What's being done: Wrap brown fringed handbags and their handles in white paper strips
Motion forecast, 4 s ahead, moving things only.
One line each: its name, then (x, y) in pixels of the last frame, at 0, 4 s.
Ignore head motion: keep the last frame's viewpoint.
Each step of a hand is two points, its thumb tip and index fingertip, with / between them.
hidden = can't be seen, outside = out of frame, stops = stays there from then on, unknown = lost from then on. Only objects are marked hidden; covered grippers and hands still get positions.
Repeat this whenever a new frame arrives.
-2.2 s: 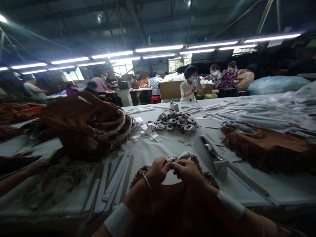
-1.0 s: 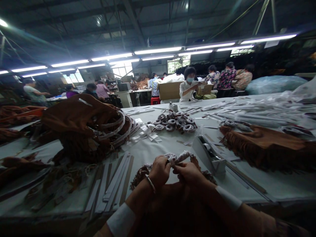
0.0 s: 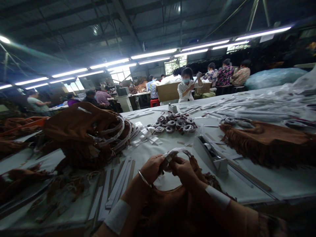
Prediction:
brown fringed handbag: (175, 205) (89, 143)
right hand: (168, 160)/(168, 164) (214, 198)/(210, 193)

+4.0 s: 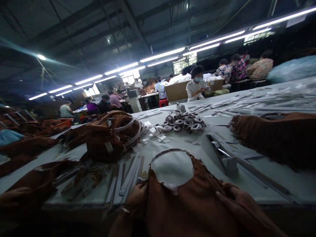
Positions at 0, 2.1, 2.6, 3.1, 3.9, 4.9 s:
brown fringed handbag: (184, 207) (177, 204) (179, 208) (181, 209) (179, 187) (186, 168)
right hand: (217, 190)/(214, 187) (165, 172)/(164, 172) (167, 181)/(171, 178) (177, 190)/(179, 187) (182, 150)/(183, 151) (174, 146)/(174, 145)

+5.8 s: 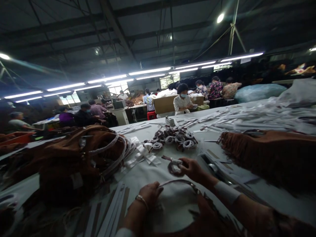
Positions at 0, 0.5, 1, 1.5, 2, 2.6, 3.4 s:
brown fringed handbag: (190, 227) outside outside outside outside outside outside
coiled strap wrapped in white paper: (175, 167) (175, 205) (172, 205) (174, 205) (179, 198) (179, 200) (176, 205)
left hand: (161, 189)/(159, 190) (173, 199)/(167, 200) (169, 202)/(165, 206) (178, 199)/(171, 200) (171, 192)/(169, 196) (182, 194)/(177, 196) (172, 199)/(169, 201)
right hand: (180, 170)/(178, 167) (178, 206)/(175, 202) (189, 207)/(180, 191) (180, 193)/(171, 176) (186, 189)/(183, 171) (181, 189)/(180, 182) (179, 200)/(175, 187)

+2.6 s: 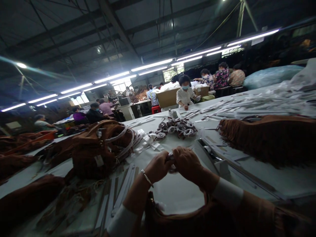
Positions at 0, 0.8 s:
left hand: (173, 160)/(170, 162) (166, 162)/(165, 165)

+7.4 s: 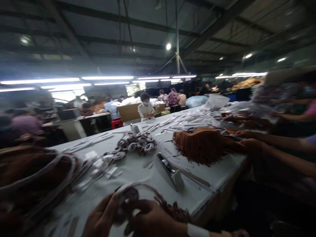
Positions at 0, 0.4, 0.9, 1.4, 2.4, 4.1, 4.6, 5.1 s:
brown fringed handbag: (170, 217) outside outside outside outside hidden (173, 209) hidden
coiled strap wrapped in white paper: (127, 199) (121, 214) (124, 216) (129, 218) (133, 218) hidden hidden (136, 221)
white paper strip: hidden (133, 232) (141, 211) (125, 189) (133, 181) hidden hidden hidden
right hand: (122, 224)/(121, 222) (122, 217)/(124, 226) (125, 213)/(120, 217) (127, 203)/(130, 210) (126, 206)/(135, 207) unknown

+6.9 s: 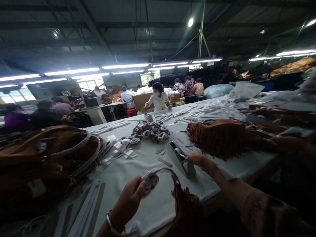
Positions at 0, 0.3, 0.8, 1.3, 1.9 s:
brown fringed handbag: (183, 221) (184, 222) outside outside outside
white paper strip: (147, 176) (148, 176) (149, 181) stops
piece of clear tape: hidden (194, 166) (158, 184) (147, 184) (148, 184)
left hand: (149, 182)/(148, 188) (150, 181)/(149, 187) (148, 184)/(146, 192) (146, 189)/(147, 192) (146, 189)/(148, 191)

